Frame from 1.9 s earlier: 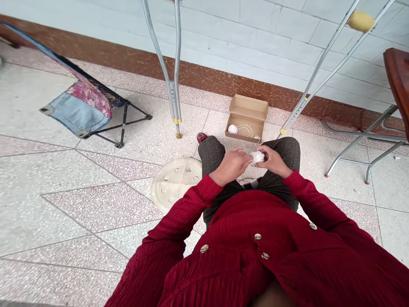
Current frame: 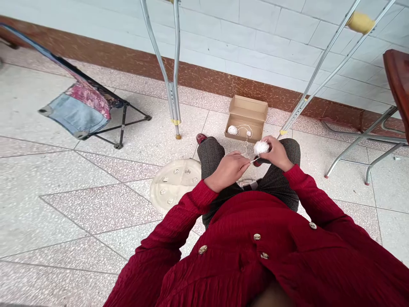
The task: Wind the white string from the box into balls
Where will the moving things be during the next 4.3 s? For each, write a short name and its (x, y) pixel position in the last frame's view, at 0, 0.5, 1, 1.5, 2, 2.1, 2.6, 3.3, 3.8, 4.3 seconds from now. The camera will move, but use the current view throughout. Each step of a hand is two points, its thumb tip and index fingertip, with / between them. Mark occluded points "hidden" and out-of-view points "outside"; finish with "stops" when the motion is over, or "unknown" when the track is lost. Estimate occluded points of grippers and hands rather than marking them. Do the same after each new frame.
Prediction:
large white string ball: (261, 148) (269, 152) (271, 131) (261, 161) (253, 164) (250, 171) (269, 146) (260, 171) (259, 154) (264, 153)
left hand: (251, 163)/(250, 166) (248, 160)/(243, 168) (250, 166)/(245, 174) (248, 159)/(243, 169) (247, 160)/(245, 166) (247, 160)/(243, 168) (250, 165)/(247, 173) (249, 159)/(246, 166) (248, 166)/(247, 170) (250, 164)/(246, 173)
right hand: (260, 155)/(261, 143) (271, 158)/(268, 144) (267, 138)/(277, 127) (266, 169)/(260, 150) (253, 170)/(252, 158) (253, 176)/(249, 166) (270, 149)/(267, 142) (265, 179)/(255, 162) (257, 160)/(262, 149) (267, 159)/(263, 146)

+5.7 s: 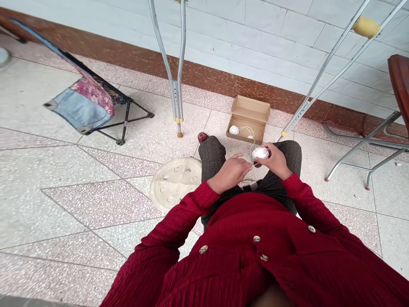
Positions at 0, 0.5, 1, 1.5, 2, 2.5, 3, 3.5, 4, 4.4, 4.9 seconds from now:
large white string ball: (261, 153) (258, 162) (261, 152) (261, 153) (249, 167) (259, 146) (247, 167) (262, 144) (250, 169) (259, 149) (247, 170)
left hand: (252, 169)/(250, 172) (247, 160)/(247, 166) (252, 168)/(254, 171) (249, 160)/(248, 167) (244, 159)/(246, 161) (246, 161)/(243, 169) (246, 157)/(244, 161) (250, 167)/(247, 172) (243, 156)/(243, 160) (246, 167)/(244, 173) (244, 158)/(242, 162)
right hand: (255, 158)/(259, 148) (263, 169)/(258, 155) (257, 157)/(263, 147) (265, 157)/(262, 148) (253, 172)/(249, 161) (261, 153)/(263, 140) (250, 174)/(250, 162) (263, 146)/(267, 142) (253, 177)/(251, 164) (260, 154)/(261, 143) (251, 177)/(246, 164)

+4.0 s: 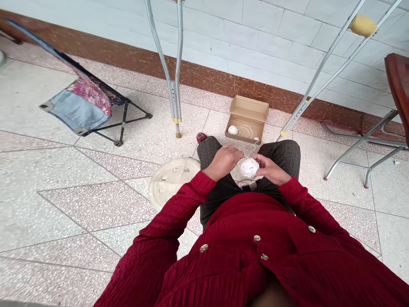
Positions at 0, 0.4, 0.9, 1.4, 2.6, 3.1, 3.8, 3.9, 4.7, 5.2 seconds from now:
large white string ball: (249, 168) (258, 149) (247, 170) (260, 139) (266, 138) (253, 171) (257, 165) (250, 177) (256, 157) (255, 164)
left hand: (242, 156)/(242, 159) (245, 167)/(244, 172) (243, 157)/(242, 161) (248, 166)/(244, 172) (248, 167)/(246, 173) (246, 159)/(248, 162) (249, 166)/(248, 170) (249, 164)/(247, 168) (248, 166)/(247, 170) (246, 155)/(245, 163)
right hand: (253, 176)/(250, 163) (259, 154)/(260, 142) (250, 177)/(245, 164) (262, 140)/(263, 140) (264, 140)/(270, 132) (257, 178)/(250, 165) (257, 172)/(257, 161) (254, 183)/(250, 171) (254, 164)/(257, 153) (259, 170)/(254, 157)

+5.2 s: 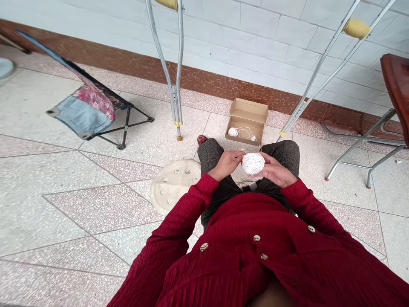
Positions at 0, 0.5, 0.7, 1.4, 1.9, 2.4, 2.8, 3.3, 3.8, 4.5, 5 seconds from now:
large white string ball: (253, 164) (263, 145) (247, 172) (264, 144) (254, 168) (262, 147) (251, 173) (266, 142) (251, 171) (259, 147) (255, 154)
left hand: (245, 155)/(244, 163) (247, 167)/(245, 172) (247, 158)/(246, 163) (247, 172)/(246, 176) (245, 156)/(246, 160) (250, 170)/(248, 174) (244, 161)/(246, 163) (245, 173)/(242, 179) (245, 159)/(244, 163) (249, 164)/(248, 170) (246, 151)/(246, 159)
right hand: (257, 169)/(253, 157) (260, 150)/(264, 139) (249, 176)/(246, 165) (260, 148)/(268, 141) (259, 175)/(252, 160) (259, 154)/(267, 144) (257, 179)/(251, 166) (265, 149)/(269, 137) (258, 179)/(248, 161) (256, 152)/(263, 143) (262, 159)/(256, 145)

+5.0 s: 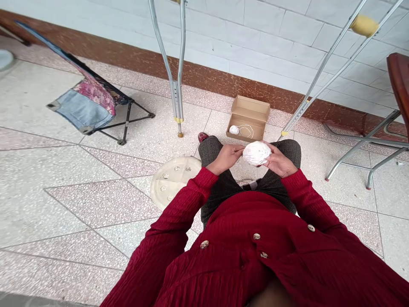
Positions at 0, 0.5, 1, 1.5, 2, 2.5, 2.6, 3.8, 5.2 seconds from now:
large white string ball: (256, 153) (263, 127) (250, 159) (270, 131) (256, 150) (261, 155) (263, 152) (267, 130) (260, 145)
left hand: (247, 150)/(246, 158) (252, 153)/(253, 157) (247, 154)/(241, 163) (249, 152)/(246, 161) (248, 156)/(249, 158) (249, 148)/(254, 148) (250, 149)/(253, 150) (261, 157)/(258, 167) (251, 149)/(247, 155)
right hand: (263, 159)/(257, 144) (263, 132)/(270, 123) (254, 165)/(253, 153) (276, 136)/(271, 122) (256, 157)/(255, 144) (273, 160)/(255, 140) (276, 157)/(258, 138) (268, 133)/(270, 120) (260, 150)/(263, 141)

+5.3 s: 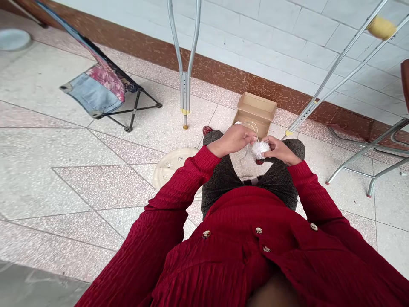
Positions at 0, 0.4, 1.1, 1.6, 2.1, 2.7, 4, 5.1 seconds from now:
large white string ball: (260, 149) (278, 120) (265, 149) (278, 116) (263, 158) (275, 133) (260, 147) (249, 136)
left hand: (257, 139)/(252, 146) (262, 143)/(260, 150) (259, 137)/(255, 142) (264, 148)/(261, 157) (259, 147)/(257, 151) (261, 148)/(259, 155) (251, 143)/(254, 148) (246, 134)/(251, 136)
right hand: (262, 152)/(263, 142) (284, 125)/(280, 113) (272, 154)/(265, 139) (276, 123)/(283, 106) (268, 162)/(258, 149) (282, 137)/(276, 125) (267, 149)/(261, 139) (256, 155)/(255, 145)

